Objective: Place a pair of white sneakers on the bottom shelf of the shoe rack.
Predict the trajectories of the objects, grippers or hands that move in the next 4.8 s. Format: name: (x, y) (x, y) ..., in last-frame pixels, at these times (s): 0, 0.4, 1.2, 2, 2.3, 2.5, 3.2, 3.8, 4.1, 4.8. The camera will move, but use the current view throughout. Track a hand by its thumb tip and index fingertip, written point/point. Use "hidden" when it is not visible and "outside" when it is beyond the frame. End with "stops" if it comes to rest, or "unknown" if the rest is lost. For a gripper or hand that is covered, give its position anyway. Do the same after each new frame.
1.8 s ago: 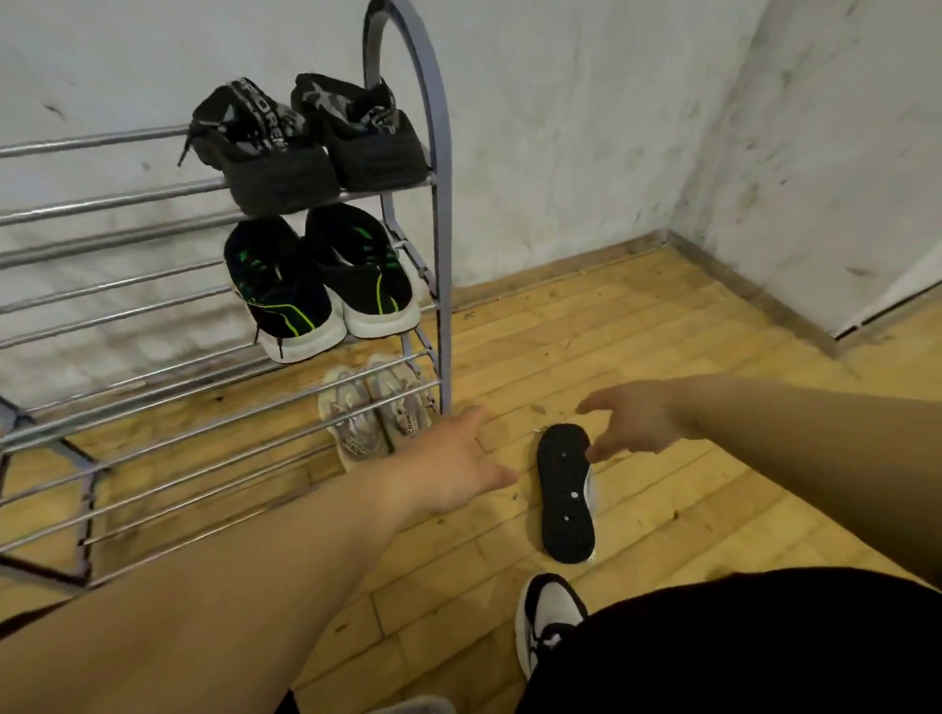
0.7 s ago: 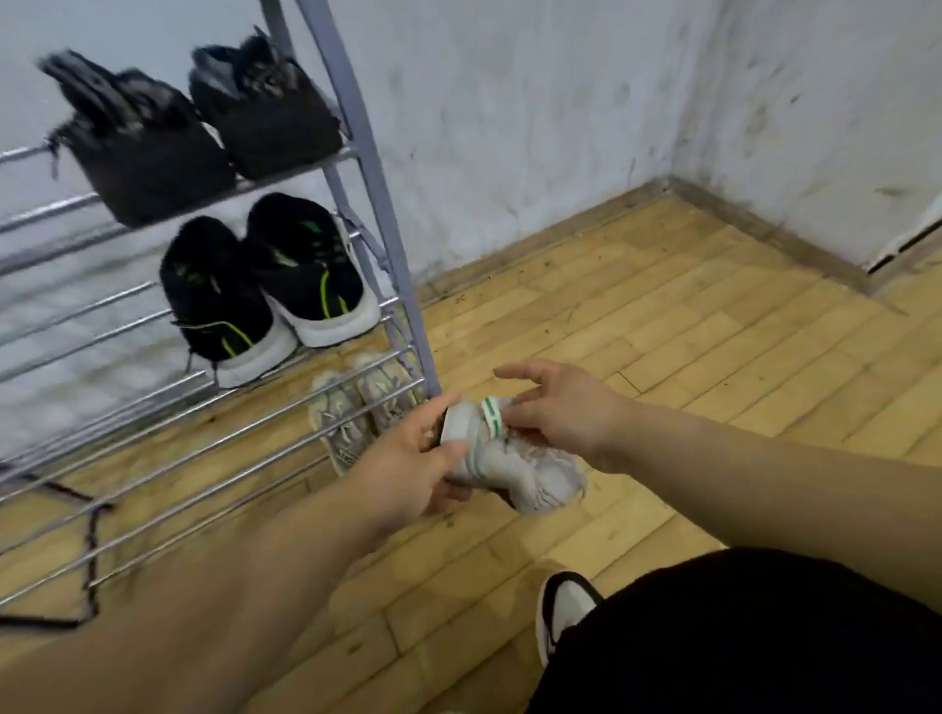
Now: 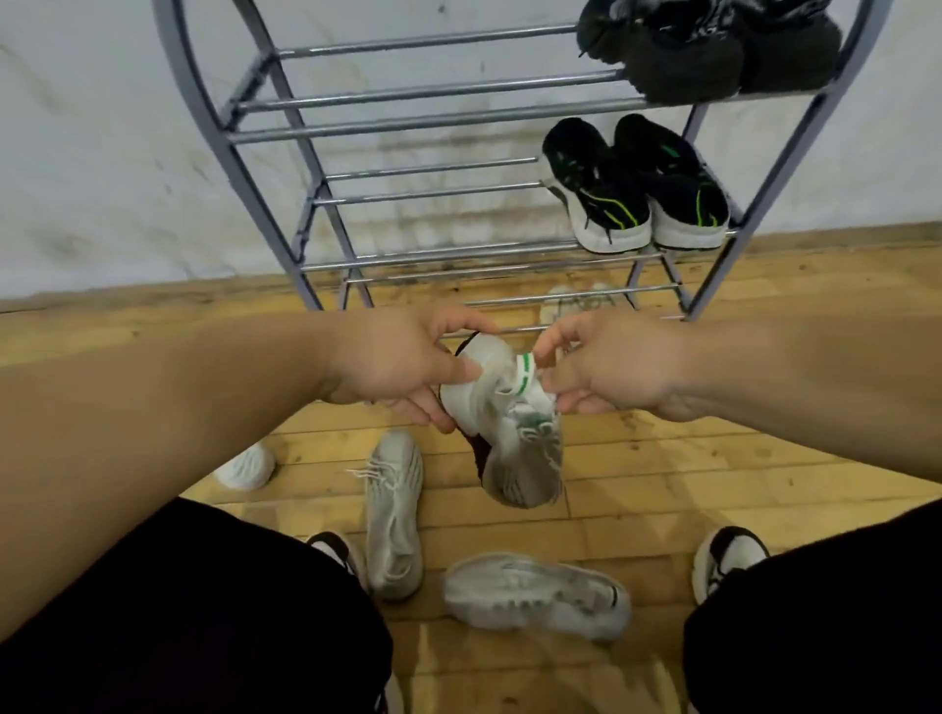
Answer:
white sneaker with green heel tab: (509, 423) (448, 353) (508, 404) (562, 445) (622, 417) (686, 425) (608, 311) (486, 274) (492, 285) (497, 268)
white sneaker with green heel tab: (393, 512) (393, 512) (393, 512) (432, 479) (505, 457) (507, 417) (442, 356) (365, 341) (381, 318) (438, 283)
left hand: (480, 367)/(500, 331) (423, 324)/(441, 279) (449, 404)/(436, 331) (463, 499)/(438, 454) (515, 460)/(517, 414) (499, 419)/(526, 370) (435, 363)/(465, 330) (375, 347)/(387, 316) (401, 325)/(402, 296) (476, 348)/(450, 284)
right hand: (538, 384)/(534, 365) (463, 299)/(455, 304) (520, 388)/(498, 368) (578, 422)/(552, 415) (608, 377)/(607, 374) (645, 424)/(631, 385) (613, 357)/(583, 339) (499, 315)/(484, 311) (518, 361)/(495, 288) (491, 345)/(492, 273)

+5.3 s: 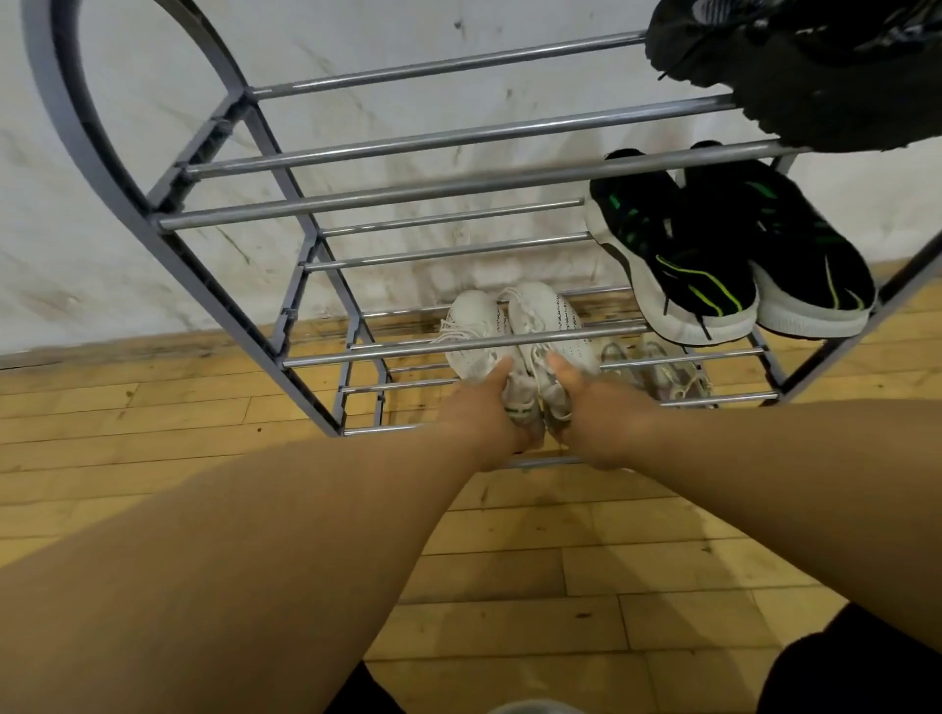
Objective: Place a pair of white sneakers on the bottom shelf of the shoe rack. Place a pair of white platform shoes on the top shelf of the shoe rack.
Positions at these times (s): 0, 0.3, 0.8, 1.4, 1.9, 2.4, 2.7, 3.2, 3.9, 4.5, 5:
white sneaker with green heel tab: (551, 346) (668, 365) (783, 373) (762, 366) (772, 372) (762, 403) stops
white sneaker with green heel tab: (483, 353) (588, 346) (679, 370) (669, 369) (680, 372) (665, 363) stops
white platform shoe: (537, 708) (537, 708) (537, 708) (537, 708) (537, 708) (537, 708) (537, 708) (583, 699) (46, 452) (143, 681) (224, 475)
left hand: (544, 436)/(504, 354) (638, 438)/(599, 365) (741, 418)/(683, 390) (671, 416)/(659, 361) (717, 408)/(675, 376) (620, 592)/(600, 490) outside/(542, 621) outside/(524, 640) outside outside (238, 616)/(191, 582)
right hand: (554, 424)/(552, 346) (667, 427)/(648, 356) (788, 434)/(730, 415) (742, 410)/(748, 360) (760, 430)/(751, 351) (760, 685)/(697, 561) outside/(636, 671) outside/(644, 657) outside outside/(52, 639) (133, 580)/(183, 432)

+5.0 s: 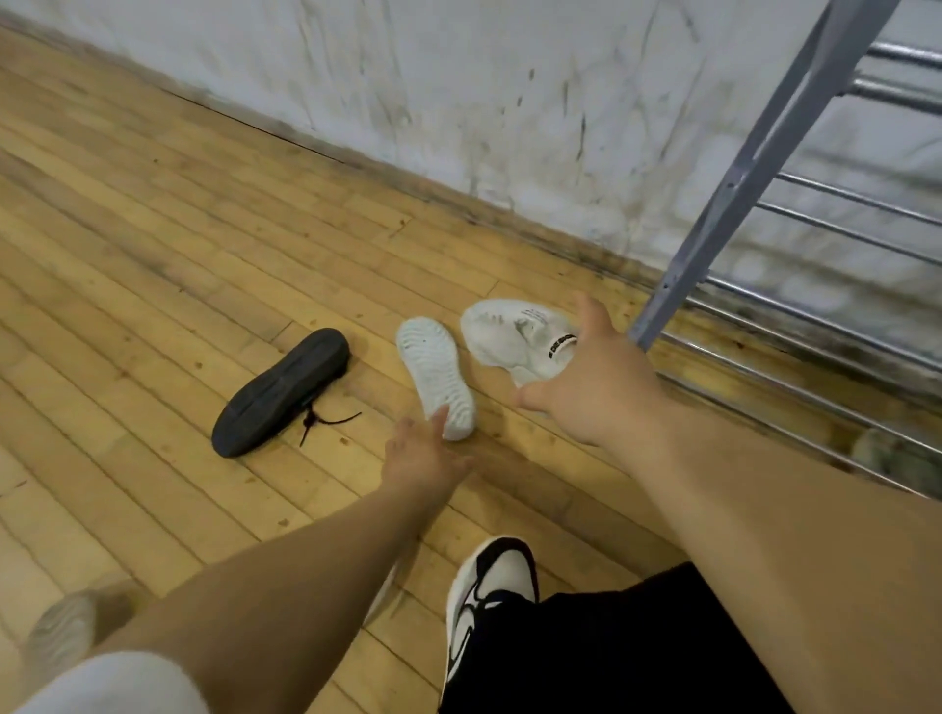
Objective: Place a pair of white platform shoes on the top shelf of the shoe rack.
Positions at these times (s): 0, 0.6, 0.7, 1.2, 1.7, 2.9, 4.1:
white platform shoe: (518, 339) (514, 335) (503, 335) (635, 63) hidden outside outside
white platform shoe: (436, 375) (391, 375) (384, 386) (478, 163) outside outside outside
left hand: (475, 456)/(442, 405) (431, 424)/(411, 412) (425, 419)/(392, 389) (527, 242)/(462, 140) unknown
right hand: (511, 388)/(583, 288) (505, 363)/(572, 275) (499, 367)/(564, 271) (632, 153)/outside unknown

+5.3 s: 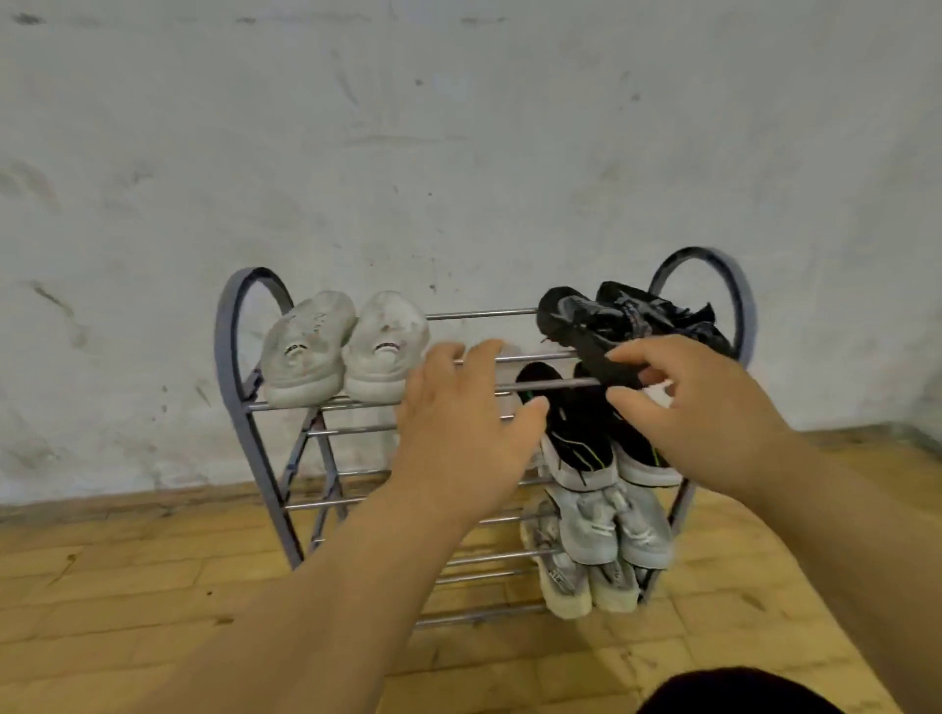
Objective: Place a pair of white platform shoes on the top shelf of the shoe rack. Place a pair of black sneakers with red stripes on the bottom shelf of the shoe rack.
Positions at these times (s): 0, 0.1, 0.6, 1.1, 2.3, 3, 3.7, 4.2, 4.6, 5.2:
black sneaker with red stripes: hidden hidden outside outside (4, 691) outside outside (296, 676) (404, 626) (365, 560)
black sneaker with red stripes: hidden hidden hidden hidden hidden outside outside outside (279, 686) (287, 669)
left hand: (546, 395)/(501, 337) (686, 458)/(637, 385) outside outside outside outside outside outside/(142, 628) outside/(326, 596) (309, 709)/(310, 607)
right hand: (607, 389)/(601, 357) (752, 458)/(745, 427) outside outside outside/(51, 587) outside outside outside/(337, 636) (407, 693)/(430, 611) (363, 597)/(392, 553)

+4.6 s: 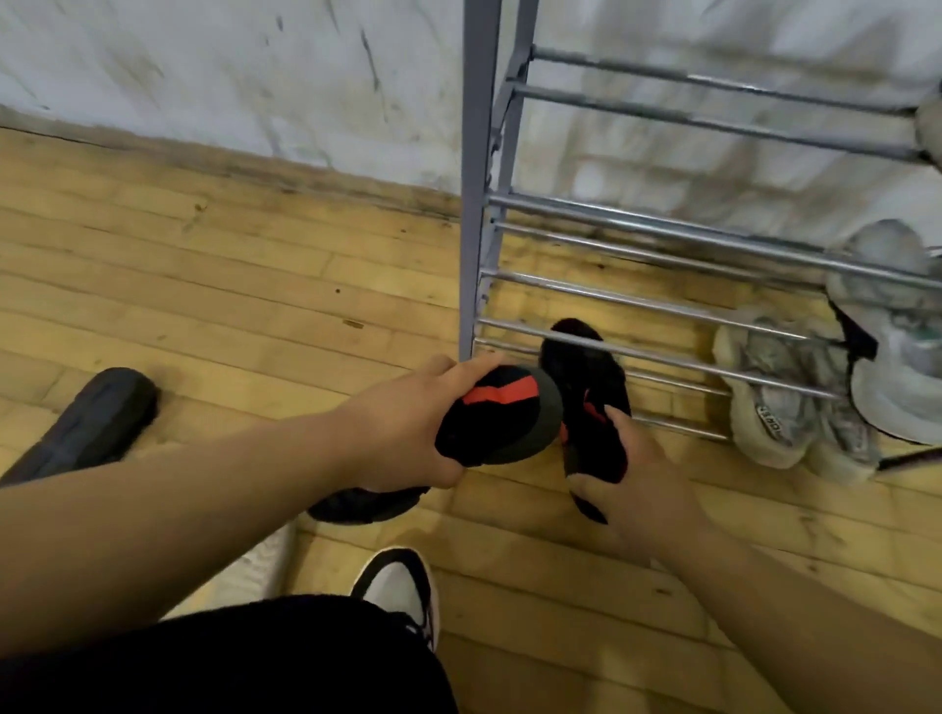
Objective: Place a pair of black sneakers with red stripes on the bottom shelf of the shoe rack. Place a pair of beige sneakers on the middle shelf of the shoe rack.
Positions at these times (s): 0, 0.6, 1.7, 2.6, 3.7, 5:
black sneaker with red stripes: (589, 412) (535, 317) (538, 322) (521, 323) (516, 346) (516, 346)
black sneaker with red stripes: (449, 439) (444, 414) (656, 413) (623, 334) (585, 348) (585, 348)
beige sneaker: (243, 577) (243, 577) (243, 577) (243, 577) (243, 577) (1, 569)
left hand: (463, 467)/(501, 345) (455, 451)/(463, 347) (548, 400)/(525, 348) (514, 384)/(501, 352) (428, 423)/(407, 371) outside
right hand: (568, 477)/(607, 401) (519, 355)/(556, 316) (710, 502)/(720, 447) (608, 391)/(658, 375) (485, 468)/(500, 424) outside

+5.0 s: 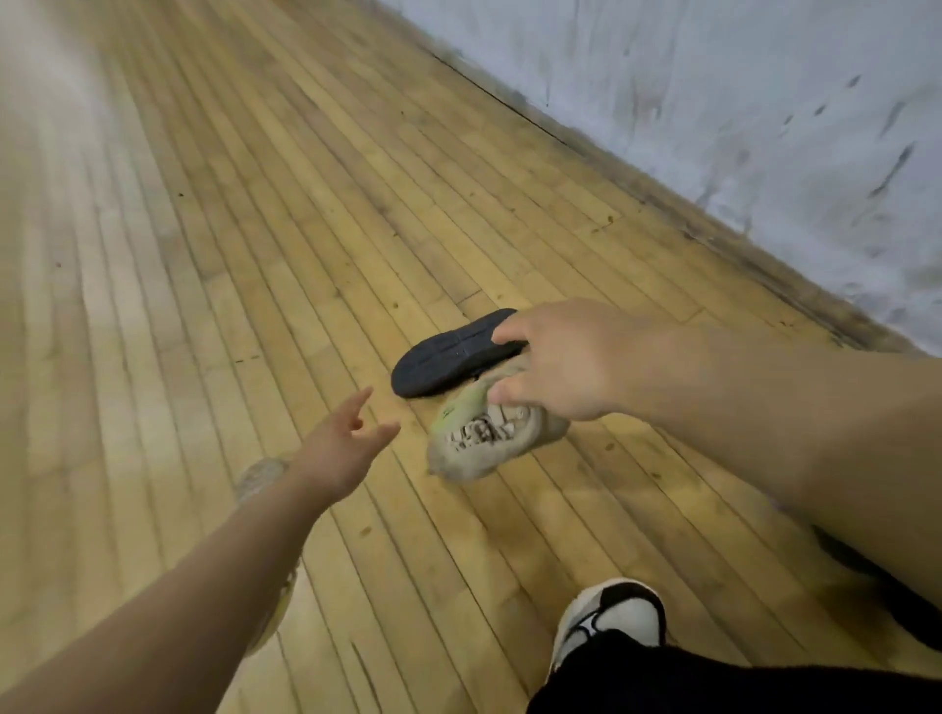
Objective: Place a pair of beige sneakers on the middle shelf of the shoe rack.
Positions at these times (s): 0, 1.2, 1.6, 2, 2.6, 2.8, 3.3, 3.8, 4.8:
beige sneaker: (493, 424) (823, 469) outside hidden outside outside outside outside outside
beige sneaker: (268, 545) (578, 396) hidden hidden outside outside outside outside hidden
left hand: (399, 418)/(367, 385) (547, 369)/(568, 323) outside outside outside outside outside outside unknown
right hand: (487, 381)/(490, 329) (928, 424)/(897, 387) unknown

